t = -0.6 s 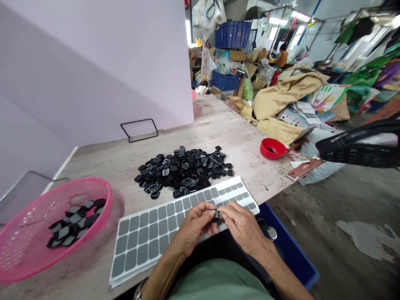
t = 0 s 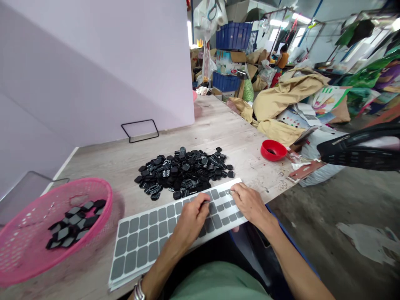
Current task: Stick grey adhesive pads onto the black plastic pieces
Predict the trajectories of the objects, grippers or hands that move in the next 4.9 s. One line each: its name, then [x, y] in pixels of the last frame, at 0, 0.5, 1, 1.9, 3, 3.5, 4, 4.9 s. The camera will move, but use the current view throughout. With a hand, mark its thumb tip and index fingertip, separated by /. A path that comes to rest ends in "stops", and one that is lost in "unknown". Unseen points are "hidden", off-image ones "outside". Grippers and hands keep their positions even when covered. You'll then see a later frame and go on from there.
black plastic piece: hidden hidden hidden [206, 203] [213, 220] [212, 219] [213, 220] hidden
grey adhesive pad: hidden hidden [224, 188] [207, 211] [213, 217] [212, 217] hidden hidden
left hand: [209, 204]/[212, 204] [217, 214]/[225, 212] [186, 198]/[190, 195] [204, 206]/[206, 212] [219, 228]/[216, 213] [219, 227]/[216, 212] [216, 216]/[215, 217] [204, 213]/[210, 208]
right hand: [236, 191]/[231, 192] [222, 190]/[220, 193] [230, 188]/[229, 191] [209, 225]/[202, 202] [228, 220]/[218, 217] [227, 220]/[217, 217] [223, 221]/[215, 222] [214, 192]/[212, 194]

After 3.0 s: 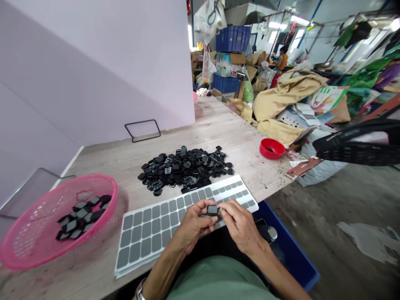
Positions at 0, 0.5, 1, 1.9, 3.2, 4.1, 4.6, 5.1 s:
left hand: [218, 219]/[215, 205] [218, 218]/[215, 205] [216, 208]/[215, 210] [205, 207]/[210, 203] [182, 187]/[183, 191] [212, 216]/[207, 204] [217, 217]/[210, 206] [215, 210]/[211, 207]
right hand: [226, 212]/[218, 209] [225, 213]/[216, 210] [222, 214]/[215, 215] [214, 187]/[212, 189] [225, 206]/[221, 208] [222, 209]/[216, 201] [222, 210]/[213, 207] [221, 212]/[213, 212]

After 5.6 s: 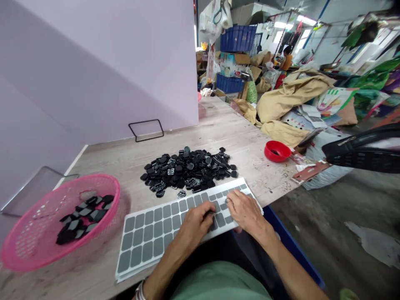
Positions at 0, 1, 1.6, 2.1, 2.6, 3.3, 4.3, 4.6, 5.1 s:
black plastic piece: hidden hidden [181, 194] [205, 211] [209, 215] [213, 217] hidden hidden hidden
grey adhesive pad: hidden [224, 194] [228, 205] [211, 223] [218, 212] [213, 216] hidden hidden hidden
left hand: [211, 215]/[216, 215] [114, 198]/[116, 191] [180, 190]/[180, 195] [209, 216]/[208, 203] [220, 222]/[216, 210] [223, 223]/[219, 212] [218, 232]/[224, 235] [219, 235]/[225, 243] [163, 217]/[173, 209]
right hand: [232, 200]/[229, 202] [230, 194]/[230, 199] [237, 205]/[232, 207] [215, 228]/[203, 210] [228, 213]/[222, 206] [227, 217]/[217, 214] [235, 213]/[234, 216] [228, 214]/[227, 217] [233, 205]/[235, 210]

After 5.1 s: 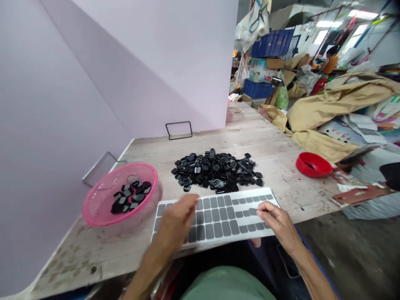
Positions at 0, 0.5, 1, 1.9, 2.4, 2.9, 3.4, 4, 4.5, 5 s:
black plastic piece: [187, 188] [188, 187] [211, 195] [237, 222] [239, 225] [238, 223] [221, 210] hidden hidden hidden
grey adhesive pad: [252, 212] [249, 214] [238, 235] [243, 232] [239, 223] [238, 222] hidden hidden hidden hidden
left hand: [195, 207]/[202, 202] [187, 183]/[188, 181] [212, 195]/[210, 194] [244, 233]/[241, 217] [246, 236]/[243, 220] [244, 228]/[243, 220] [225, 209]/[225, 208] [229, 224]/[236, 228] [201, 211]/[207, 214] [185, 193]/[187, 191]
right hand: [259, 211]/[260, 217] [260, 216]/[255, 218] [247, 230]/[236, 215] [254, 230]/[245, 216] [254, 227]/[243, 219] [253, 225]/[242, 222] [262, 216]/[257, 216] [240, 207]/[239, 210] [243, 201]/[243, 205] [249, 210]/[245, 211]

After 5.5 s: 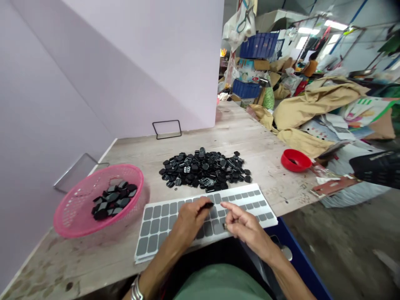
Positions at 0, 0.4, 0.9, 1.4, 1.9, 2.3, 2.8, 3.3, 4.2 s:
black plastic piece: [208, 205] [219, 214] [223, 215] [224, 217] [226, 218] [207, 212] hidden hidden hidden
grey adhesive pad: [219, 228] [222, 244] [229, 214] [225, 216] hidden hidden hidden hidden hidden
left hand: [208, 208]/[213, 206] [226, 221]/[225, 208] [233, 223]/[228, 211] [233, 226]/[229, 213] [229, 216]/[229, 214] [209, 212]/[212, 211] [217, 238]/[223, 246] [195, 223]/[204, 223] [177, 184]/[177, 187]
right hand: [230, 224]/[220, 204] [233, 238]/[219, 214] [241, 215]/[234, 207] [239, 219]/[229, 215] [236, 219]/[228, 219] [248, 212]/[243, 212] [233, 218]/[232, 221] [234, 214]/[237, 220] [242, 213]/[239, 216]

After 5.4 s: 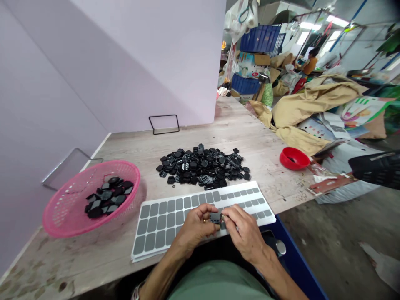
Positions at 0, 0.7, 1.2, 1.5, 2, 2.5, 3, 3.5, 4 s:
black plastic piece: [215, 218] [216, 217] [204, 203] hidden hidden hidden hidden hidden hidden
black plastic piece: [171, 180] [171, 180] [171, 180] [171, 180] [171, 180] [171, 180] [174, 184] [207, 221] [216, 215]
grey adhesive pad: hidden hidden hidden hidden hidden [224, 193] [226, 209] [214, 241] [223, 243]
left hand: [219, 227]/[217, 212] [221, 222]/[218, 212] [208, 204]/[211, 202] [214, 208]/[220, 206] [213, 210]/[219, 208] [187, 193]/[194, 188] [180, 186]/[176, 185] [214, 197]/[215, 210] [225, 222]/[225, 212]
right hand: [229, 217]/[221, 219] [228, 217]/[221, 220] [238, 197]/[234, 199] [225, 191]/[224, 194] [223, 192]/[221, 194] [231, 192]/[232, 197] [236, 208]/[229, 209] [224, 235]/[211, 209] [234, 236]/[216, 216]

